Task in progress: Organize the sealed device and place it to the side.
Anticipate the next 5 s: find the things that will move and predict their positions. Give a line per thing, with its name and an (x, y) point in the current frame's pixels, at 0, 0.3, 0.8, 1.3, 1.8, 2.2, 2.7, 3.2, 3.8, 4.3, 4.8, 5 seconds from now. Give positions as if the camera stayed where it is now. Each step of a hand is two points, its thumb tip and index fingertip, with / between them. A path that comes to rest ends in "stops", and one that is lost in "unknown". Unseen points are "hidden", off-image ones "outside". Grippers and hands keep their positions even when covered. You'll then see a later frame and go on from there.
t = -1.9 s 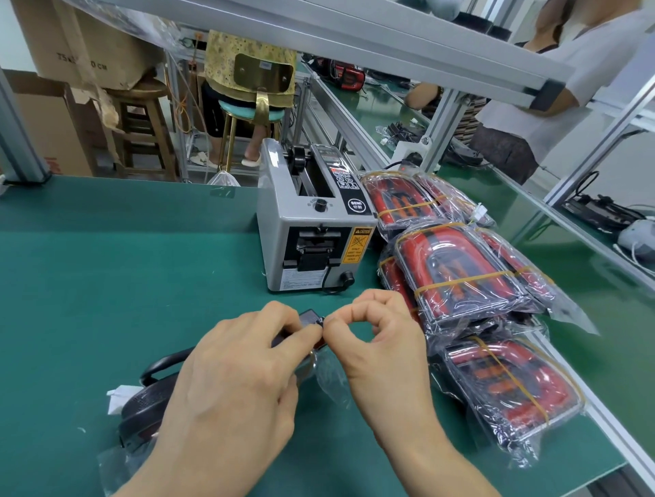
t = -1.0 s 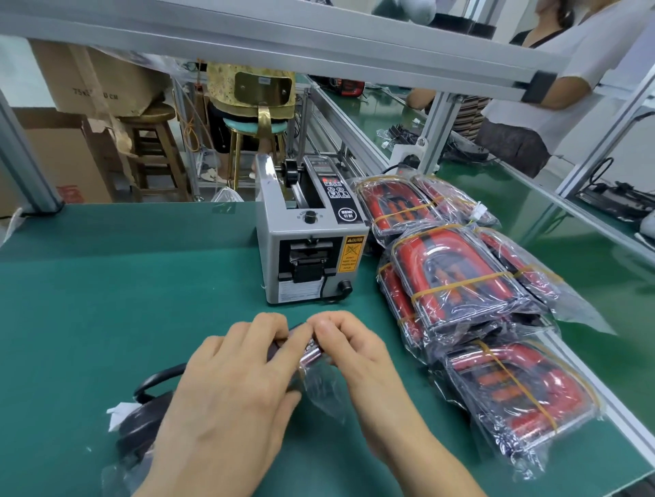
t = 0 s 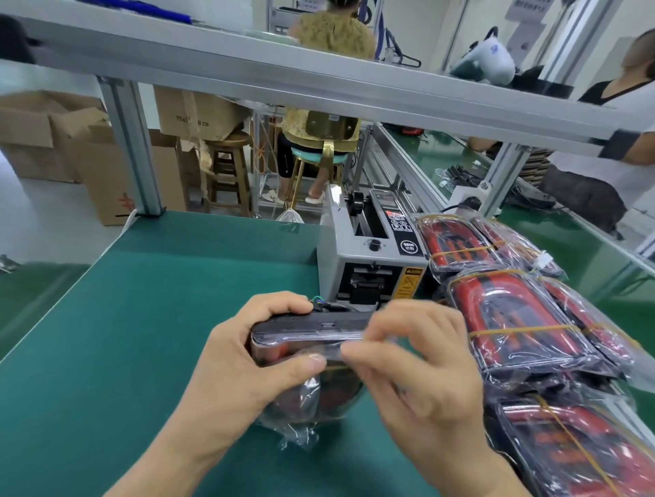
bagged red and black device: (310, 361) (311, 357) (287, 327) (290, 333) (289, 334) (302, 346) (303, 351) (307, 352) (310, 350) (305, 352) (304, 349) (317, 363)
small piece of black tape: hidden hidden hidden hidden hidden (357, 310) (323, 335) (323, 338) hidden hidden hidden hidden
left hand: (327, 379)/(315, 314) (324, 376)/(309, 317) (302, 353)/(281, 307) (302, 360)/(280, 313) (308, 362)/(280, 317) (319, 359)/(298, 330) (323, 350)/(300, 331) (330, 352)/(317, 334) (325, 355)/(320, 340) (317, 361)/(306, 326) (243, 357)/(247, 329) (258, 350)/(261, 338)
right hand: (358, 342)/(347, 349) (352, 371)/(330, 358) (381, 287)/(380, 286) (373, 283)/(377, 282) (372, 281)/(383, 288) (345, 321)/(345, 323) (327, 337)/(317, 337) (325, 340)/(318, 345) (342, 338)/(347, 335) (329, 322)/(335, 313) (337, 376)/(348, 303) (336, 384)/(342, 320)

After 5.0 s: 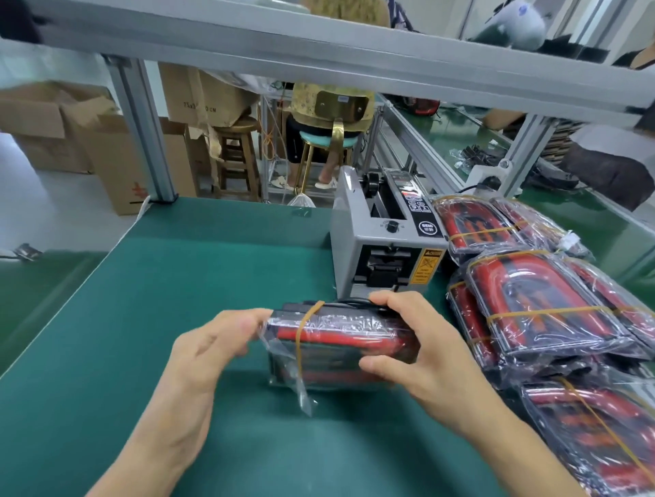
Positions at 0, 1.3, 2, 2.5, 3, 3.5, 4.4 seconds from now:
bagged red and black device: (338, 345) (335, 338) (333, 341) (331, 333) (330, 333) (339, 337) (325, 337)
small piece of black tape: hidden hidden hidden hidden hidden (379, 297) (311, 343)
left hand: (278, 332)/(280, 321) (273, 325)/(275, 315) (304, 366)/(287, 301) (322, 379)/(290, 321) (318, 375)/(287, 317) (344, 369)/(313, 327) (336, 366)/(302, 345)
right hand: (357, 366)/(362, 303) (348, 362)/(358, 306) (354, 362)/(354, 305) (403, 271)/(402, 269) (388, 262)/(392, 263) (376, 296)/(376, 304) (312, 342)/(307, 349)

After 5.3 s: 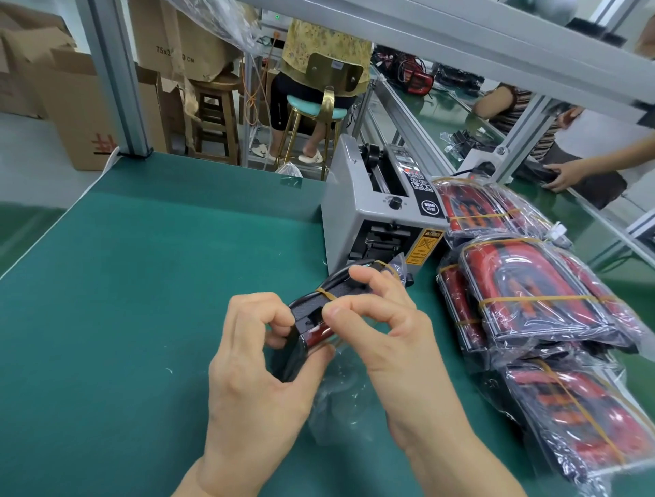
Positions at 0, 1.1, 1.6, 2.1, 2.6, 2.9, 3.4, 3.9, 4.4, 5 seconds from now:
bagged red and black device: (325, 313) (322, 309) (317, 315) (317, 310) (318, 312) (320, 312) (321, 313) (316, 311) (317, 310) (310, 322)
small piece of black tape: (317, 316) (309, 318) (298, 319) (312, 318) (308, 317) (311, 320) (311, 319) (304, 315) (300, 309) (294, 303)
left hand: (329, 345)/(293, 323) (332, 349)/(290, 333) (348, 349)/(284, 336) (333, 348)/(283, 337) (338, 348)/(286, 341) (333, 353)/(294, 338) (333, 347)/(295, 329) (332, 347)/(291, 334) (335, 344)/(298, 316) (320, 335)/(304, 312)
right hand: (319, 316)/(316, 322) (311, 319)/(308, 322) (294, 321)/(298, 333) (316, 311)/(317, 320) (311, 313)/(309, 322) (315, 316)/(312, 327) (311, 315)/(310, 327) (305, 315)/(308, 325) (314, 287)/(326, 301) (300, 300)/(305, 323)

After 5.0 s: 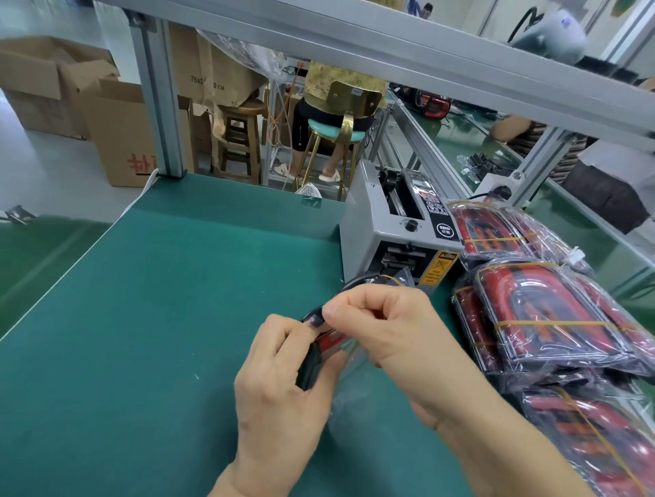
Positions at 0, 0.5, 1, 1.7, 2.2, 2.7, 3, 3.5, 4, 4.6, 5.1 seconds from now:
bagged red and black device: (330, 336) (334, 331) (331, 338) (333, 338) (329, 341) (342, 330) (349, 340) (379, 350) (392, 361) stops
small piece of black tape: (317, 317) (324, 321) (328, 331) (318, 321) hidden hidden hidden hidden hidden hidden hidden
left hand: (339, 349)/(325, 327) (336, 346)/(327, 313) (342, 346)/(336, 325) (339, 361)/(313, 330) (339, 350)/(321, 337) (340, 350)/(330, 331) (317, 350)/(314, 321) (397, 365)/(399, 317) (401, 390)/(417, 322) (396, 390)/(410, 329) (399, 397)/(418, 337)
right hand: (323, 314)/(327, 336) (341, 304)/(335, 292) (325, 321)/(332, 327) (312, 318)/(319, 330) (312, 325)/(321, 332) (332, 306)/(333, 275) (379, 353)/(372, 288) (424, 340)/(412, 324) (435, 346)/(440, 362) (418, 351)/(426, 372) (430, 392)/(424, 400)

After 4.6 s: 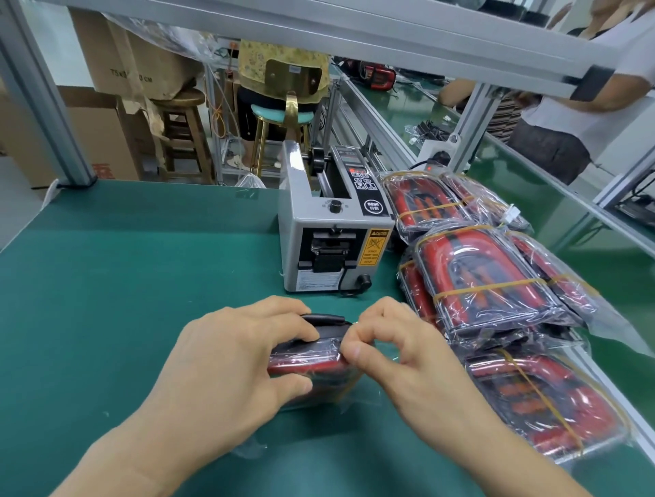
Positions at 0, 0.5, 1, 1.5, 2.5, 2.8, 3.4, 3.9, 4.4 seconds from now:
bagged red and black device: (305, 364) (307, 366) (298, 355) (290, 347) (269, 347) (267, 345) (264, 346) (266, 345) (272, 346)
small piece of black tape: hidden hidden hidden hidden hidden (347, 257) (303, 320) (300, 324) (299, 327)
left hand: (312, 394)/(325, 324) (315, 402)/(332, 332) (304, 383)/(302, 324) (300, 374)/(305, 325) (281, 389)/(265, 375) (306, 323)/(274, 323) (286, 352)/(272, 314) (289, 351)/(288, 311) (284, 359)/(308, 323)
right hand: (339, 345)/(345, 368) (350, 389)/(347, 398) (341, 331)/(335, 310) (336, 349)/(340, 365) (338, 244)/(338, 247) (348, 258)/(351, 273) (303, 321)/(293, 333) stops

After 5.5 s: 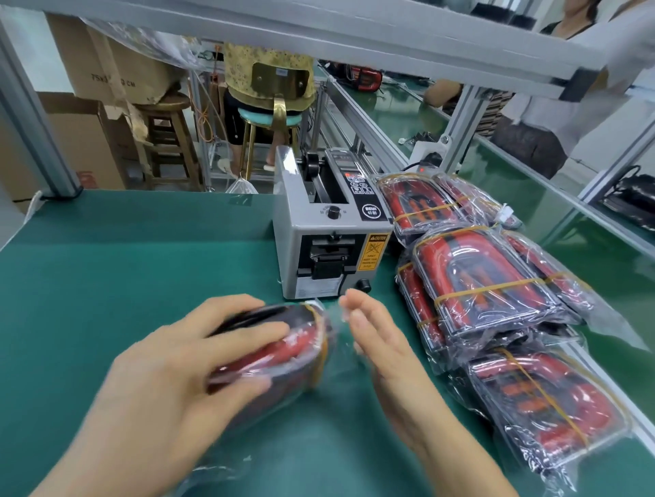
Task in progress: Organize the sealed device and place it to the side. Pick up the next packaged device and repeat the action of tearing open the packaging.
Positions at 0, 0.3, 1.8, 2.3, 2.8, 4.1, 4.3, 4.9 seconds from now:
bagged red and black device: (268, 359) (248, 362) outside hidden hidden (54, 226) stops
bagged red and black device: (479, 279) (479, 279) (479, 279) (479, 279) (479, 279) (473, 295) (420, 319) (332, 371)
left hand: (269, 384)/(279, 323) (213, 419)/(190, 346) (34, 242)/outside unknown
right hand: (331, 339)/(327, 301) (283, 382)/(293, 283) (169, 357)/(179, 312) unknown

